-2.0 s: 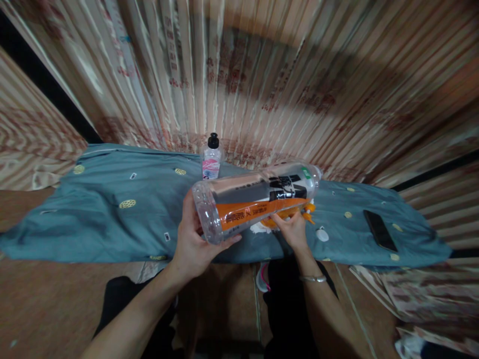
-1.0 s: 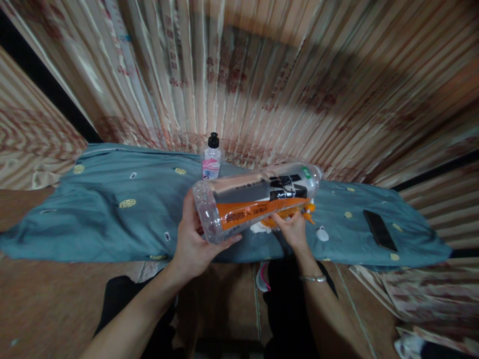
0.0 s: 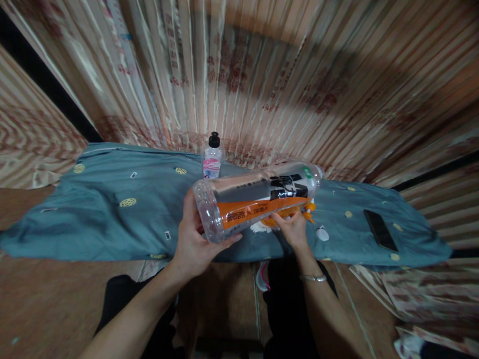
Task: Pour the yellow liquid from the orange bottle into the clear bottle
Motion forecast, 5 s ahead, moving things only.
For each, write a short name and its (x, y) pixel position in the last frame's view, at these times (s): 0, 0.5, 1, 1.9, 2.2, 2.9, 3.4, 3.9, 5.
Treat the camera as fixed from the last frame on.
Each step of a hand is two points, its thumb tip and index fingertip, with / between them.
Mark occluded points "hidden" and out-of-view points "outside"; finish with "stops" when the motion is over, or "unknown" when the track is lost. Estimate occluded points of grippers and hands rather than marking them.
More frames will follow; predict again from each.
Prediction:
left hand: (243, 234)/(216, 195) (244, 235)/(215, 193) (243, 234)/(214, 192) (244, 236)/(213, 191) (245, 236)/(216, 204) (245, 236)/(216, 200) (243, 235)/(212, 189) (242, 234)/(212, 191) (242, 233)/(205, 186)
right hand: (269, 210)/(279, 209) (269, 210)/(279, 208) (269, 210)/(279, 209) (269, 210)/(279, 209) (269, 211)/(278, 208) (270, 211)/(279, 209) (269, 210)/(278, 209) (269, 210)/(278, 207) (283, 212)/(286, 201)

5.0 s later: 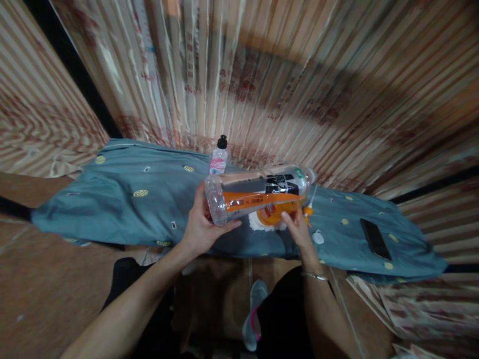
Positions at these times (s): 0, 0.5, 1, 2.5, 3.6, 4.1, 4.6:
right hand: (281, 211)/(284, 203) (280, 222)/(282, 221) (281, 218)/(283, 223) (273, 209)/(282, 205) stops

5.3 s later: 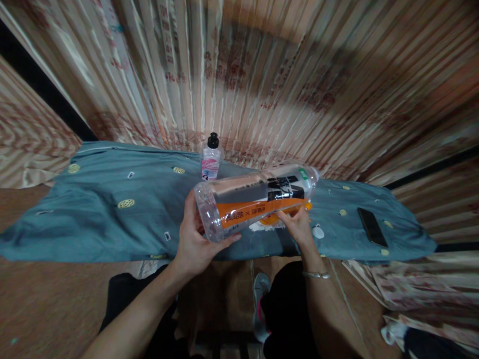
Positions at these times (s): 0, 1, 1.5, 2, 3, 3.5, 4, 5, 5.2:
left hand: (242, 235)/(208, 187) (241, 233)/(208, 189) (240, 232)/(206, 191) (240, 232)/(208, 194) (243, 234)/(207, 188) (244, 235)/(207, 187) (243, 236)/(208, 188) (246, 237)/(219, 205) (245, 236)/(218, 204)

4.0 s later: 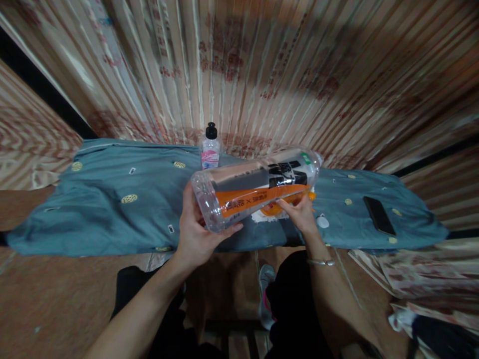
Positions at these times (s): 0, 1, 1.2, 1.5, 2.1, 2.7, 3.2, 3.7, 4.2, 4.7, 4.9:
left hand: (244, 225)/(207, 179) (246, 225)/(219, 195) (245, 224)/(218, 195) (245, 225)/(218, 194) (245, 226)/(218, 191) (245, 226)/(215, 189) (244, 225)/(215, 192) (245, 227)/(216, 196) (245, 227)/(214, 188) (246, 226)/(211, 181) (245, 226)/(213, 184)

